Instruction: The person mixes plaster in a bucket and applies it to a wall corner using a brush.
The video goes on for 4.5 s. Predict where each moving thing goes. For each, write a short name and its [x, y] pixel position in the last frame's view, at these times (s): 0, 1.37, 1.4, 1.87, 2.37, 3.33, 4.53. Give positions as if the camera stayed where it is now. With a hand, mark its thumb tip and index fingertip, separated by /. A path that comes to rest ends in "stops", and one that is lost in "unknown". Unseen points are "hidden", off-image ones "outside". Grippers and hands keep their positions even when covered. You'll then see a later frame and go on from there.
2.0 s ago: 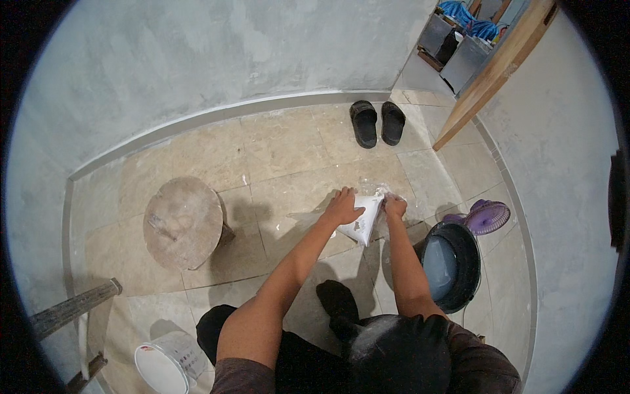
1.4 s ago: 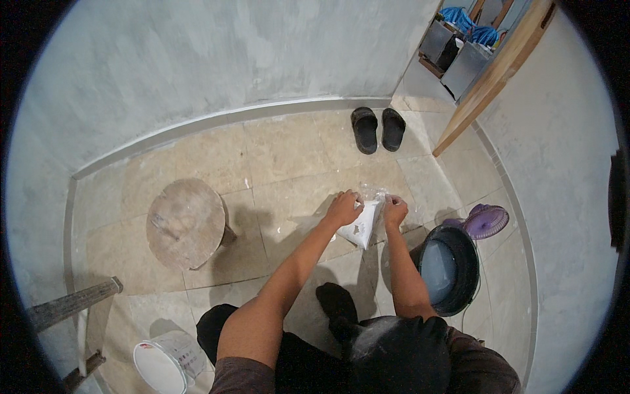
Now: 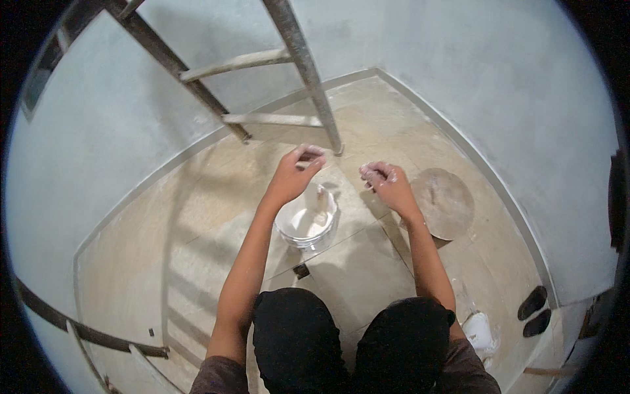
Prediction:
white plastic bucket: [307, 218] [344, 153] [346, 149] [354, 21] hidden hidden hidden
paintbrush with wooden handle: [322, 205] [387, 119] [392, 113] outside hidden hidden hidden
left hand: [325, 160]/[323, 156] [331, 185]/[316, 181] [333, 181]/[316, 177] [358, 52]/[305, 72] unknown
right hand: [366, 169]/[366, 171] [392, 146]/[389, 136] [396, 142]/[393, 132] [455, 34]/[443, 28] unknown

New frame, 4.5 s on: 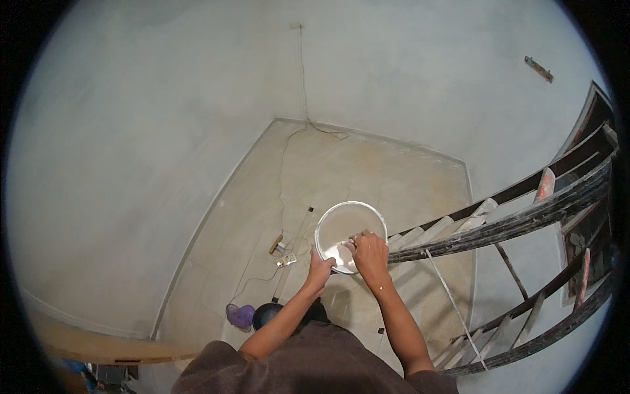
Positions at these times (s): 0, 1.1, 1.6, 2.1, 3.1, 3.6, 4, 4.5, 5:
white plastic bucket: [349, 236] [315, 202] [289, 194] [290, 178] [339, 141] [339, 122] [332, 111] [355, 112] [408, 112]
paintbrush with wooden handle: [350, 245] [311, 195] [282, 183] [287, 164] [339, 125] [342, 107] [335, 94] [363, 99] [421, 108]
left hand: [335, 264]/[322, 238] [304, 225]/[290, 206] [280, 216]/[266, 201] [282, 194]/[270, 184] [324, 147]/[320, 137] [325, 127]/[326, 122] [318, 114]/[318, 108] [341, 112]/[343, 107] [393, 109]/[396, 106]
right hand: [347, 244]/[354, 241] [311, 192]/[316, 192] [280, 182]/[283, 182] [285, 166]/[290, 168] [337, 126]/[339, 127] [346, 107]/[347, 108] [338, 96]/[339, 97] [366, 99]/[367, 102] [428, 111]/[425, 113]

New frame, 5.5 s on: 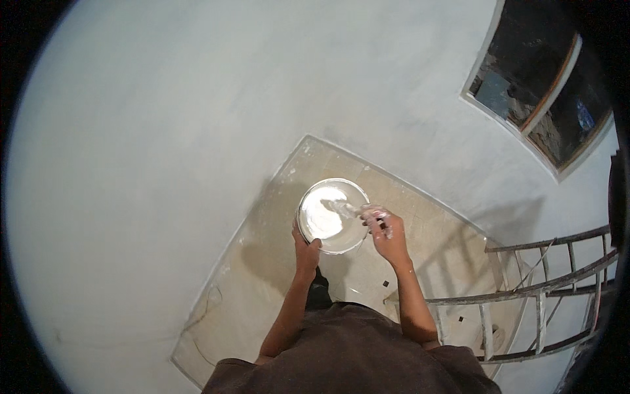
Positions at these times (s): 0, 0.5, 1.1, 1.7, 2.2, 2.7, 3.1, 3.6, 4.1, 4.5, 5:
white plastic bucket: [333, 216] [339, 173] [349, 146] [348, 158] [348, 170] [344, 168] [342, 169] [342, 168] [341, 166] [337, 169] [333, 172]
paintbrush with wooden handle: [349, 209] [358, 163] [364, 133] [358, 151] [356, 166] [354, 165] [353, 164] [355, 165] [356, 164] [360, 154] [351, 142]
left hand: [319, 242]/[300, 217] [319, 187]/[314, 165] [333, 149]/[331, 138] [336, 155]/[336, 148] [338, 166]/[340, 161] [335, 166]/[336, 160] [333, 167]/[333, 160] [332, 164]/[333, 160] [332, 163]/[332, 159] [328, 167]/[326, 161] [325, 168]/[322, 162]
right hand: [369, 214]/[366, 210] [366, 167]/[367, 164] [371, 134]/[370, 134] [364, 152]/[363, 153] [362, 165]/[360, 166] [364, 164]/[361, 165] [364, 164]/[360, 166] [363, 167]/[360, 168] [364, 166]/[361, 165] [366, 158]/[364, 156] [353, 146]/[352, 143]

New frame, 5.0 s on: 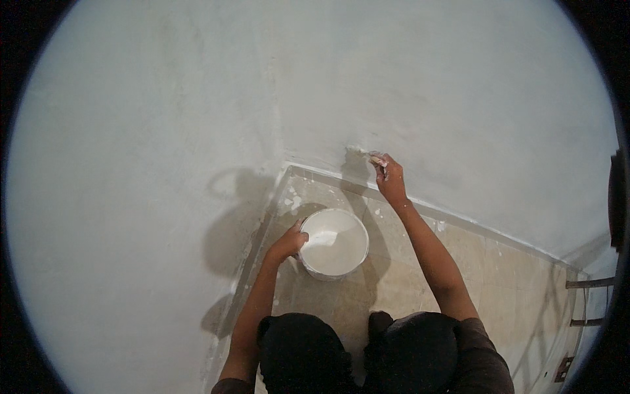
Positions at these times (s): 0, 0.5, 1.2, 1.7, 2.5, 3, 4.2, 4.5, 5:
paintbrush with wooden handle: [368, 156] [357, 185] [355, 190] [353, 172] [348, 183] [347, 161] [366, 177] [346, 229] [338, 237]
left hand: [310, 236]/[305, 219] [313, 221]/[311, 219] [315, 223]/[313, 222] [315, 224]/[313, 223] [315, 226]/[314, 224] [315, 226]/[313, 223] [308, 239]/[312, 222] [311, 242]/[309, 221] [315, 238]/[309, 219]
right hand: [377, 165]/[374, 157] [368, 196]/[360, 183] [360, 198]/[353, 191] [358, 190]/[352, 183] [354, 198]/[345, 188] [353, 179]/[346, 171] [377, 179]/[374, 177] [354, 231]/[349, 229] [341, 240]/[337, 236]

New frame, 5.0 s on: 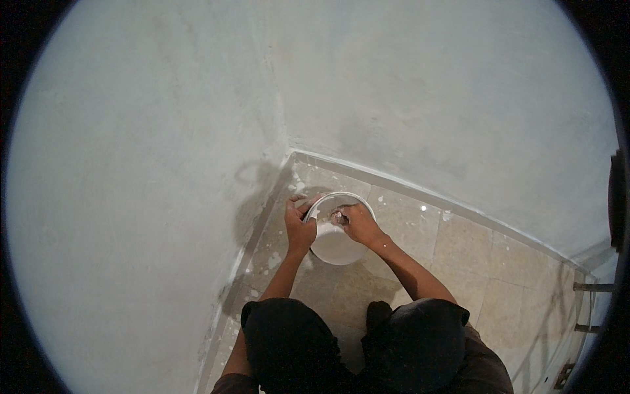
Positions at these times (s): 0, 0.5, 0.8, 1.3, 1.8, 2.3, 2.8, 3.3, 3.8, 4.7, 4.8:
paintbrush with wooden handle: [337, 218] [346, 203] [363, 200] [384, 196] [404, 173] [399, 146] [391, 157] [382, 177] [389, 158] [373, 155] [371, 149]
left hand: [313, 219]/[306, 198] [308, 217]/[297, 195] [310, 215]/[294, 195] [315, 216]/[301, 196] [316, 206]/[308, 194] [314, 199]/[312, 194] stops
right hand: [340, 221]/[335, 217] [357, 195]/[360, 197] [385, 196]/[379, 196] [403, 204]/[403, 195] [417, 183]/[415, 176] [405, 161]/[401, 155] [395, 173]/[390, 160] [384, 190]/[382, 180] [388, 173]/[391, 165] [377, 171]/[373, 160] [373, 166]/[370, 155]

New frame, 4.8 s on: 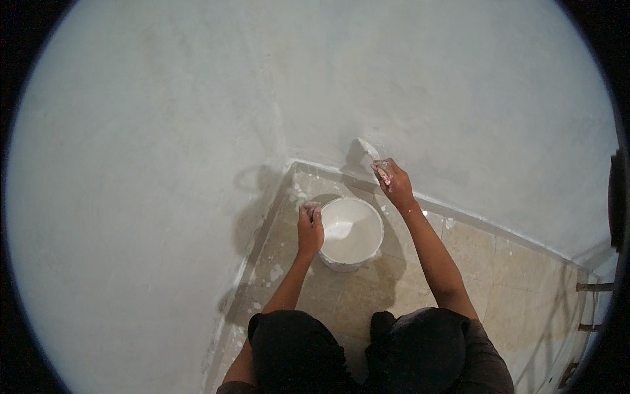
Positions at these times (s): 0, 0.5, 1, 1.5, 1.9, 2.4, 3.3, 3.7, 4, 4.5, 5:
paintbrush with wooden handle: [375, 158] [378, 165] [394, 138] [385, 160] [376, 152] [386, 128] [433, 125] [417, 148] [433, 110] [403, 168] [415, 147]
left hand: [317, 210]/[314, 205] [318, 210]/[316, 205] [318, 210]/[316, 205] [317, 208]/[316, 205] [318, 209]/[318, 205] [317, 209]/[317, 205] [316, 209]/[316, 207] [317, 208]/[316, 205] [316, 210]/[317, 207] [317, 209]/[317, 205] [318, 223]/[311, 204]
right hand: [378, 174]/[375, 164] [381, 180]/[377, 171] [393, 162]/[387, 150] [385, 169]/[383, 161] [380, 172]/[378, 160] [384, 145]/[381, 131] [427, 148]/[427, 136] [420, 161]/[415, 151] [431, 130]/[430, 115] [408, 177]/[404, 170] [423, 149]/[416, 151]

